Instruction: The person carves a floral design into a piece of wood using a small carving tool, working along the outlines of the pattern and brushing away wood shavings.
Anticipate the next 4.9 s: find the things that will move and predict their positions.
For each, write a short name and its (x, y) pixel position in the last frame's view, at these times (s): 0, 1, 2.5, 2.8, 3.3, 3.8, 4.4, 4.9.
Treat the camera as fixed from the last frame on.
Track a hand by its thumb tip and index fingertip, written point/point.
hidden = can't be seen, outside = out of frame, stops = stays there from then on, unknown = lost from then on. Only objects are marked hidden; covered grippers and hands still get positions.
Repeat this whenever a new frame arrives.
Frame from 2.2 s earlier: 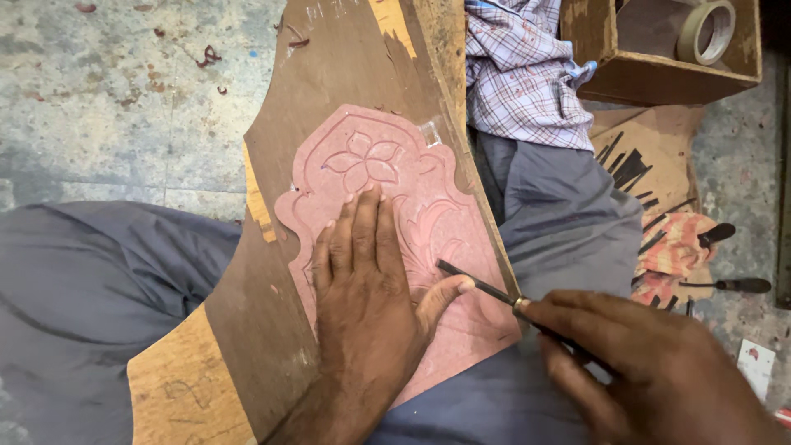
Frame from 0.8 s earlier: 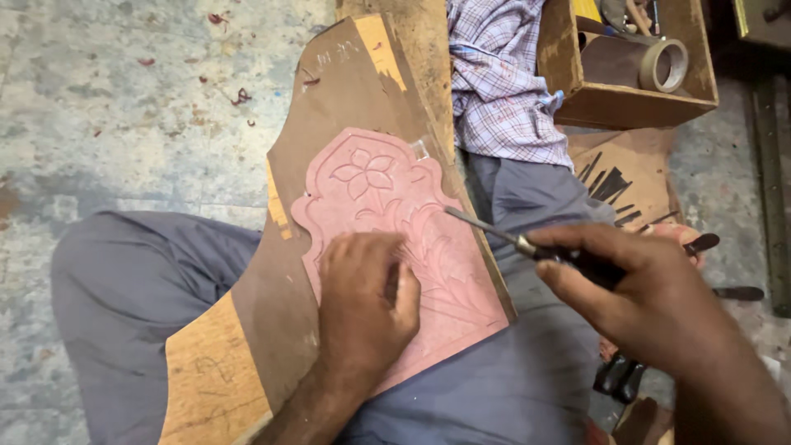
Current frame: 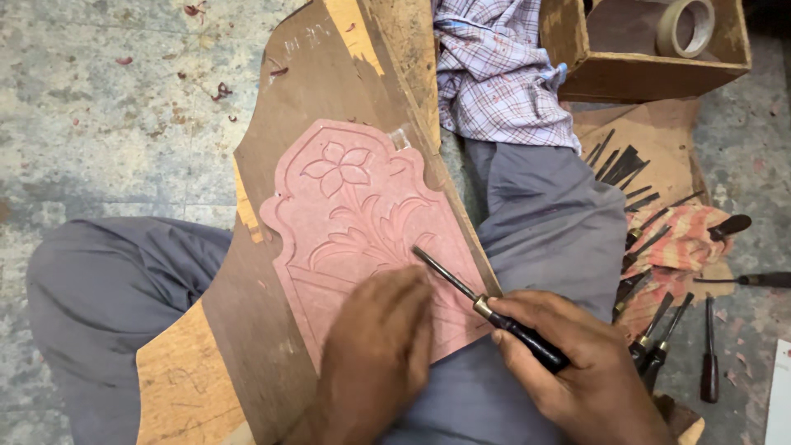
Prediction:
carving chisel with black handle: (486, 307) (518, 307) (461, 386) (471, 387) (467, 378) (470, 374) (468, 356) (474, 354)
left hand: (425, 314)/(426, 287) (414, 314)/(408, 266) (411, 295)/(324, 179) (411, 293)/(325, 181) (408, 291)/(324, 185) stops
right hand: (500, 342)/(497, 305) (541, 346)/(534, 303) (447, 351)/(437, 324) (456, 355)/(444, 327) (452, 343)/(433, 320) (457, 344)/(435, 318) (450, 329)/(427, 309) (455, 326)/(432, 312)

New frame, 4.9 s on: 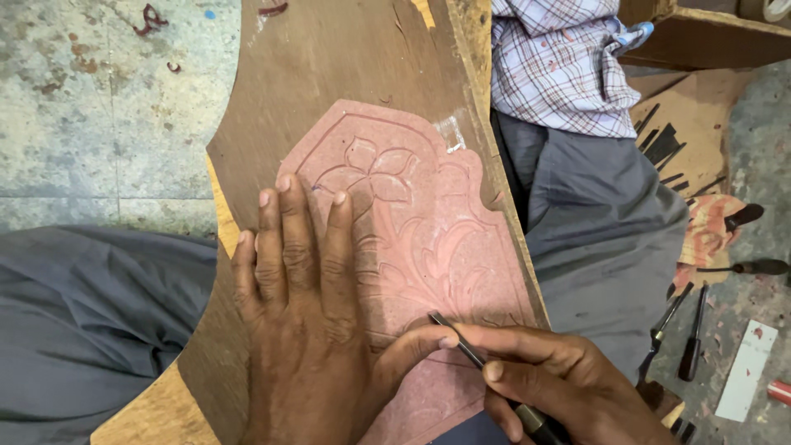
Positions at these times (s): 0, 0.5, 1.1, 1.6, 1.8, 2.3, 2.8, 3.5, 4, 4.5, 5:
carving chisel with black handle: (523, 412) (526, 408) (538, 399) (536, 401) (522, 405) (522, 405) (514, 425) (493, 416) (511, 388) (509, 378) (530, 388)
left hand: (449, 338)/(336, 197) (445, 337)/(338, 201) (454, 335)/(335, 197) (448, 335)/(339, 199) (444, 337)/(338, 200) (446, 354)/(331, 207) (450, 343)/(342, 205) (446, 350)/(343, 202) (451, 339)/(341, 196) (446, 330)/(342, 195) (435, 320)/(347, 200)
right hand: (499, 373)/(461, 344) (491, 371)/(455, 344) (511, 368)/(476, 341) (501, 366)/(469, 339) (489, 365)/(456, 341) (500, 366)/(472, 322) (496, 379)/(466, 331) (475, 377)/(441, 333) (484, 390)/(468, 328) (491, 395)/(466, 326) (505, 394)/(503, 337)

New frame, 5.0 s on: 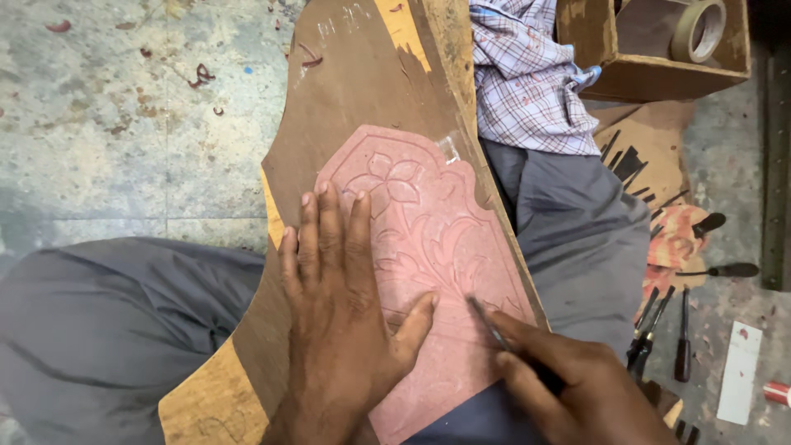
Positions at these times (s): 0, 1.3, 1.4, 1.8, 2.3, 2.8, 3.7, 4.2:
carving chisel with black handle: (522, 358) (543, 377) (542, 378) (546, 370) (466, 406) (487, 355) (576, 310) (520, 322)
left hand: (433, 297)/(356, 195) (440, 305)/(431, 285) (484, 305)/(484, 285) (458, 272)/(463, 205) (438, 375)/(440, 388) (335, 304)/(342, 310) (478, 287)/(432, 226) (389, 329)/(381, 295)
right hand: (501, 368)/(494, 316) (531, 371)/(516, 317) (528, 372)/(513, 316) (535, 368)/(524, 314) (460, 424)/(450, 384) (477, 384)/(466, 354) (571, 318)/(559, 298) (519, 330)/(503, 313)

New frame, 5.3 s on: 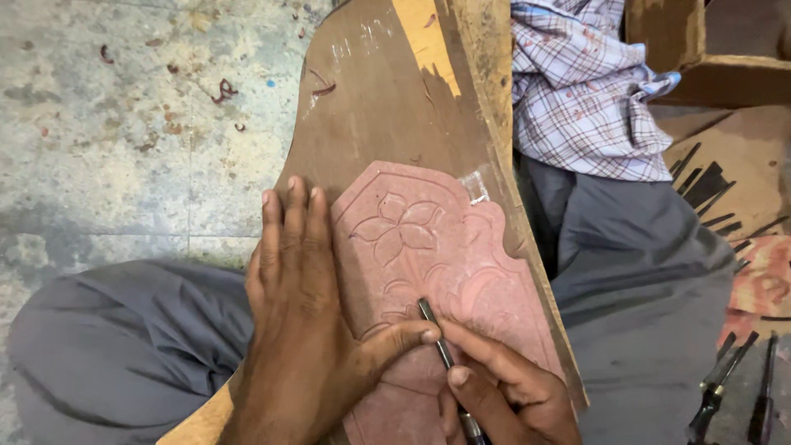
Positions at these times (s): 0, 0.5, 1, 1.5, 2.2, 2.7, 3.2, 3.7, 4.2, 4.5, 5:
carving chisel with black handle: (468, 422) (472, 424) (474, 420) (472, 419) (468, 411) (475, 411) (472, 404) (476, 390) (519, 389) (507, 387) (498, 375)
left hand: (433, 335)/(310, 190) (433, 335)/(312, 196) (433, 332)/(310, 196) (426, 332)/(314, 194) (416, 327)/(313, 198) (417, 324)/(312, 202) (416, 321)/(312, 207) (409, 316)/(315, 206) (379, 266)/(321, 199) (374, 268)/(318, 198) (444, 324)/(339, 195)
right hand: (455, 378)/(439, 324) (458, 380)/(441, 329) (461, 373)/(441, 327) (460, 372)/(438, 330) (451, 364)/(427, 321) (453, 365)/(432, 323) (452, 356)/(428, 320) (451, 347)/(418, 312) (503, 350)/(486, 306) (494, 360)/(485, 308) (478, 375)/(467, 311)

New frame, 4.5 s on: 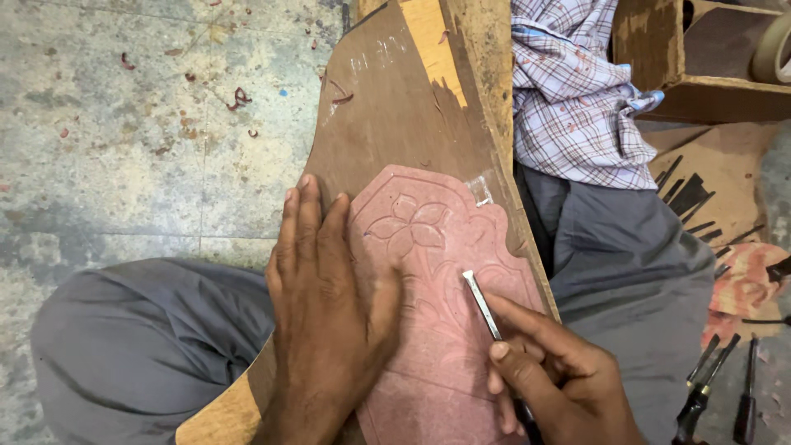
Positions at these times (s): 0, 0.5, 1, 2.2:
carving chisel with black handle: (513, 383) (507, 371) (511, 374) (532, 355)
left hand: (389, 268)/(334, 200) (458, 323)/(358, 197) (463, 334)/(360, 196) (464, 317)/(357, 196)
right hand: (500, 357)/(490, 308) (488, 371)/(476, 310) (484, 374)/(473, 314) (500, 353)/(469, 310)

